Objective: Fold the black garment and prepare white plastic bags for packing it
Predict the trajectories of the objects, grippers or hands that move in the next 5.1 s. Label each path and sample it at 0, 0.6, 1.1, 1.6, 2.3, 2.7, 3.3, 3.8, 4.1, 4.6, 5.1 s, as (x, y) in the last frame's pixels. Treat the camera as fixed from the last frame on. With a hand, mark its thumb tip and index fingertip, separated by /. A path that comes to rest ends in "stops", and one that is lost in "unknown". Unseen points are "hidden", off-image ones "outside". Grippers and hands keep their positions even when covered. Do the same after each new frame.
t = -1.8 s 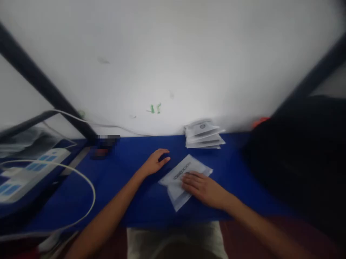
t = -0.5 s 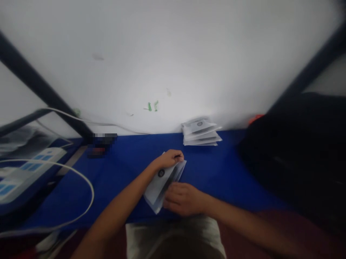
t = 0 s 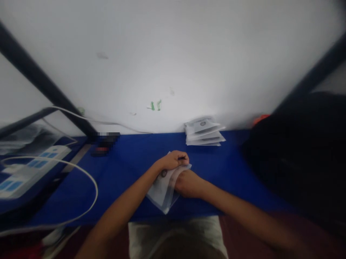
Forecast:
white plastic bag with logo: (167, 184) (169, 160) (166, 139) stops
white plastic bag with logo: (202, 125) (202, 125) (202, 125) (202, 125) (202, 125) (202, 125) (202, 125) (202, 125) (202, 125) (199, 130) (173, 183)
black garment: hidden (174, 180) (187, 178) (185, 181) (181, 179) (176, 179) (176, 173) (182, 165) (180, 176) (193, 185) (193, 185)
left hand: (189, 161)/(188, 163) (160, 183)/(164, 164) (174, 159)/(174, 146) (171, 176)/(175, 163) (172, 185)/(174, 169) (143, 181)/(138, 183) (161, 156)/(162, 153) (160, 178)/(161, 177) (164, 199)/(168, 189) (167, 192)/(169, 169) (179, 150)/(176, 155)
right hand: (172, 184)/(166, 183) (178, 186)/(171, 183) (193, 179)/(187, 173) (193, 179)/(189, 178) (206, 179)/(199, 181) (217, 177)/(208, 179) (202, 154)/(201, 151) (215, 172)/(209, 170) (210, 151)/(207, 146) (203, 133)/(198, 131) (178, 179)/(174, 180)

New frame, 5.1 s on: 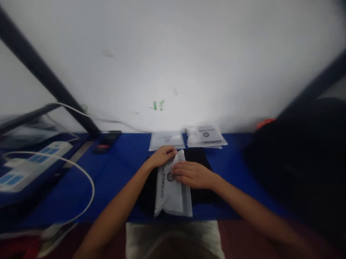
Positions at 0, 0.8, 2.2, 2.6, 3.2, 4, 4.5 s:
white plastic bag with logo: (173, 185) (169, 183) (176, 159) (168, 140) stops
left hand: (180, 151)/(176, 157) (175, 151)/(172, 156) (163, 151)/(164, 150) (162, 127)/(161, 122) (186, 191)/(192, 162) (134, 180)/(137, 178) (169, 173)/(171, 172)
right hand: (178, 181)/(174, 182) (180, 178)/(180, 179) (190, 175)/(181, 172) (199, 183)/(188, 179) (201, 179)/(191, 171) (221, 171)/(207, 167) (214, 169)/(210, 167)

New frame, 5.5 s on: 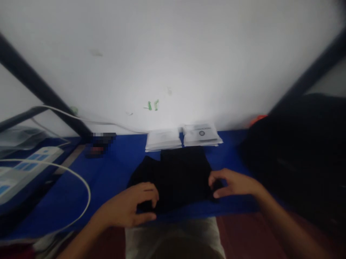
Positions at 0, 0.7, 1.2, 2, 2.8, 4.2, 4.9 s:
white plastic bag with logo: (201, 133) (200, 132) (175, 193) (164, 178) (166, 187) (165, 140) (165, 140)
black garment: hidden hidden hidden hidden hidden (183, 182) (174, 183)
left hand: (155, 215)/(154, 209) (171, 186)/(171, 161) (180, 153)/(178, 159) (167, 145)/(165, 151) (177, 151)/(177, 153) (174, 194)/(186, 172) (142, 185)/(137, 185)
right hand: (214, 196)/(211, 187) (208, 137)/(202, 132) (179, 183)/(175, 182) (180, 199)/(177, 200) (170, 181)/(172, 184) (196, 181)/(183, 172) (207, 174)/(200, 174)

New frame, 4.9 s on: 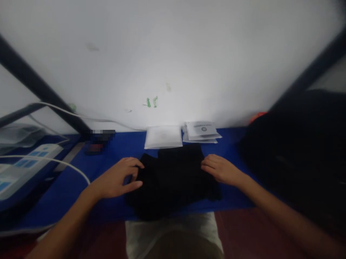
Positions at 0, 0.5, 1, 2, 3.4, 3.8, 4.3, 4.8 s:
white plastic bag with logo: (202, 129) (202, 129) (202, 129) (202, 129) (168, 192) (163, 181) (166, 183) (163, 144)
black garment: (173, 179) (178, 174) (177, 178) (191, 193) (191, 193) (191, 193) (191, 193) hidden
left hand: (142, 182)/(136, 181) (158, 166)/(163, 165) (159, 170)/(157, 166) (168, 192)/(173, 167) (176, 153)/(173, 156) (170, 147)/(169, 148) (174, 149)/(174, 149) (162, 133)/(163, 129)
right hand: (206, 171)/(199, 171) (204, 165)/(202, 164) (196, 164)/(195, 158) (205, 134)/(202, 133) (179, 170)/(180, 170) (181, 182)/(174, 182) (170, 177)/(175, 179) (182, 171)/(176, 170)

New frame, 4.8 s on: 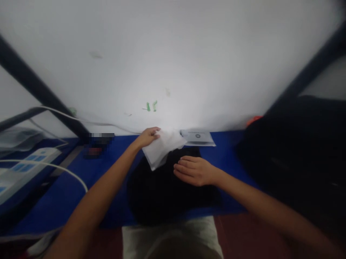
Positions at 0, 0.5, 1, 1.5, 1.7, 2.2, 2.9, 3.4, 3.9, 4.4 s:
white plastic bag with logo: (162, 147) (163, 140) stops
black garment: (174, 175) (178, 174) (179, 171) (179, 173) (171, 171) (175, 176) (176, 179) (175, 181) stops
left hand: (161, 136)/(162, 132) (173, 142)/(171, 134) (183, 149)/(184, 143) (169, 170)/(180, 155) (147, 161)/(157, 162) (147, 181)/(152, 176) (157, 156)/(157, 156) (152, 173)/(153, 173) (161, 194)/(164, 190) (168, 197)/(171, 168)
right hand: (180, 174)/(175, 173) (194, 172)/(187, 173) (199, 170)/(187, 164) (196, 175)/(187, 165) (195, 174)/(183, 167) (204, 171)/(194, 170) (199, 155)/(198, 155) (197, 172)/(195, 166) (204, 170)/(203, 173) (202, 140)/(199, 137)

